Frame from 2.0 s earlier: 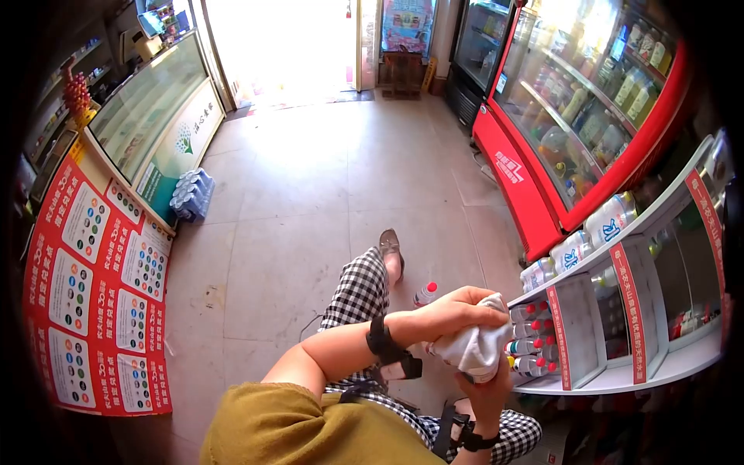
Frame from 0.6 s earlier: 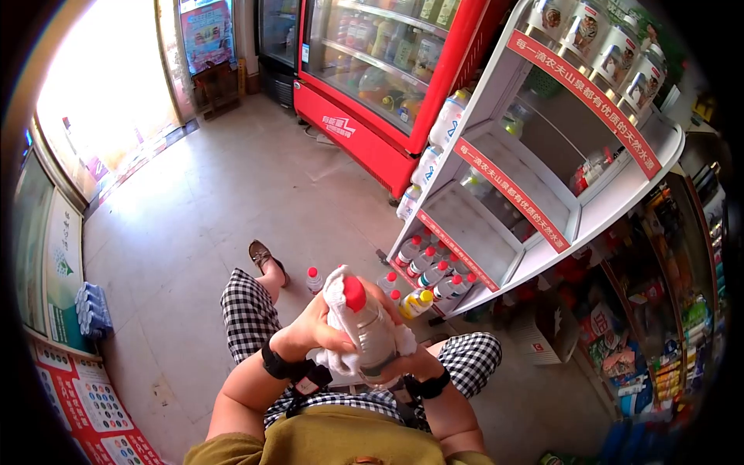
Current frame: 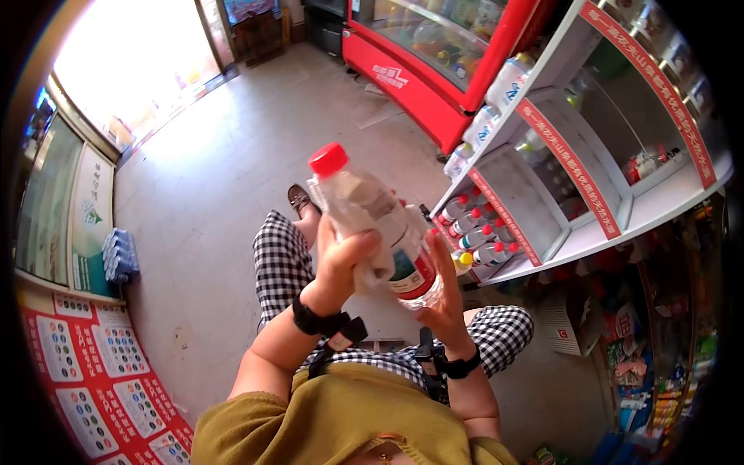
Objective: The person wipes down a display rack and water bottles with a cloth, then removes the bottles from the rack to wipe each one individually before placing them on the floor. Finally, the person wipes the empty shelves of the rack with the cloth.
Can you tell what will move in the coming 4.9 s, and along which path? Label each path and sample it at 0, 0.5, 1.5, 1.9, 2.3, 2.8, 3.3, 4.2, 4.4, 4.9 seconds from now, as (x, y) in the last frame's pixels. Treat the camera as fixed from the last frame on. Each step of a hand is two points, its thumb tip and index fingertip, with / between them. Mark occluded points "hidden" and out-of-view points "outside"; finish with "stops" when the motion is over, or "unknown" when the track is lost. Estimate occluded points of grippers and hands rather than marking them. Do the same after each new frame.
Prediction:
white cleaning cloth: (355, 227) (384, 255) (403, 306) (361, 253) (357, 250) (363, 256) (378, 249) (609, 93) (610, 85) (596, 97)
clear water bottle with red cap: (378, 227) (386, 201) (442, 255) (425, 266) (403, 297) (402, 292) stops
left hand: (370, 237)/(382, 187) (410, 264)/(402, 223) (421, 299)/(422, 270) (373, 246)/(371, 230) (364, 234)/(363, 222) (369, 242)/(369, 234) (370, 220)/(377, 213) (414, 147)/(421, 151) (401, 161)/(404, 166) (413, 180)/(414, 185)
right hand: (413, 305)/(436, 235) (406, 284)/(434, 233) (453, 241)/(480, 209) (439, 261)/(450, 246) (410, 294)/(412, 284) (407, 295)/(409, 285) (402, 256)/(407, 235) (620, 69)/(626, 68) (618, 62)/(626, 59) (597, 78)/(603, 79)

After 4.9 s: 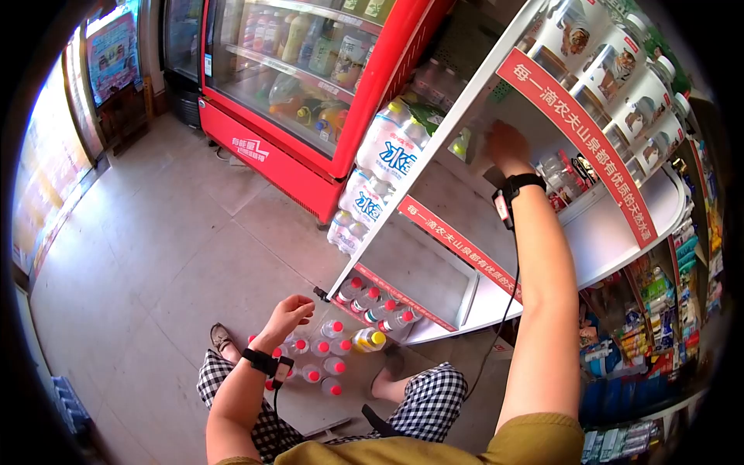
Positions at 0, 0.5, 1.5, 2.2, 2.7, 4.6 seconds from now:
white cleaning cloth: (488, 151) (550, 219) (431, 157) (428, 200) (463, 166) hidden
left hand: (311, 301)/(313, 302) (314, 294)/(312, 290) (446, 141)/(439, 127) (449, 144)/(441, 122) (442, 145)/(434, 130) (437, 158)/(438, 133)
right hand: (489, 130)/(495, 127) (556, 185)/(556, 183) (439, 152)/(434, 146) (432, 204)/(417, 192) (464, 163)/(464, 153) (449, 189)/(438, 166)

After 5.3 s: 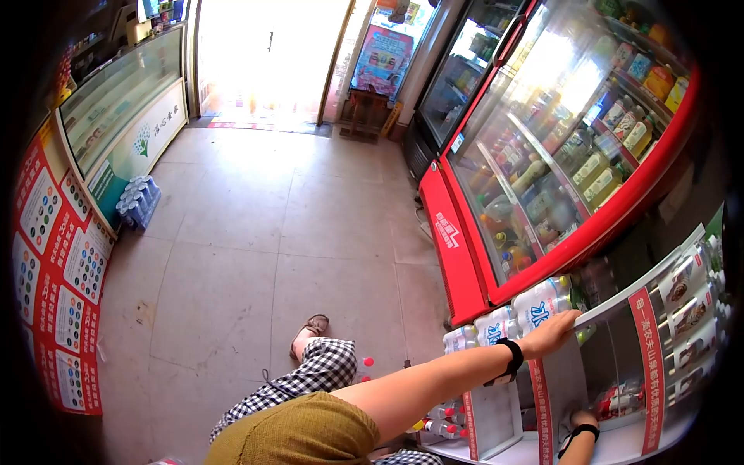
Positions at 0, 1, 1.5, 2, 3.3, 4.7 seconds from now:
white cleaning cloth: (570, 418) (554, 428) (550, 388) (548, 376) (551, 368) (558, 372)
right hand: (576, 406)/(578, 413) (559, 432)/(558, 433) (547, 396)/(560, 383) (546, 372)/(549, 369) (548, 378)/(542, 387) (558, 392)/(556, 386)

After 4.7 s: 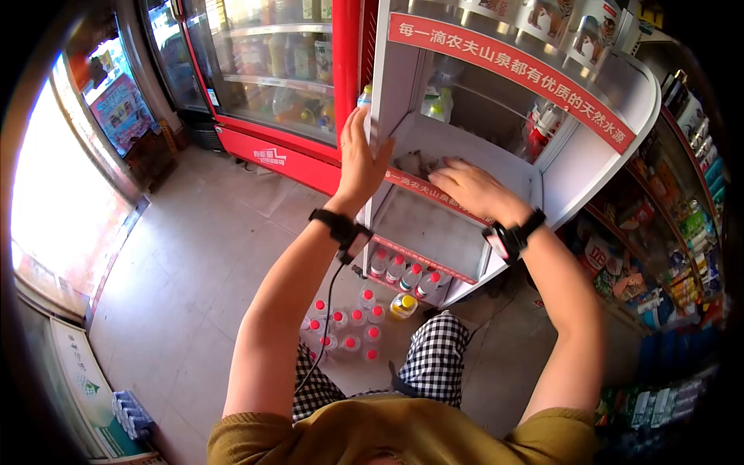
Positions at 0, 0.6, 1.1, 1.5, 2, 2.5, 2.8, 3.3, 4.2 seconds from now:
white cleaning cloth: (416, 165) (473, 189) (524, 201) (519, 193) (516, 186) (517, 204) (518, 202) (519, 197) (514, 221)
left hand: (384, 133)/(374, 107) (468, 197)/(462, 195) (520, 215)/(510, 214) (513, 181)/(511, 178) (525, 171)/(528, 168) (529, 191)/(529, 192) (517, 217)/(524, 219) (532, 180)/(531, 173) (504, 217)/(500, 220)
right hand: (435, 181)/(435, 175) (568, 182)/(588, 158) (564, 176)/(570, 164) (562, 176)/(568, 164) (559, 179)/(565, 167) (561, 179)/(571, 164) stops

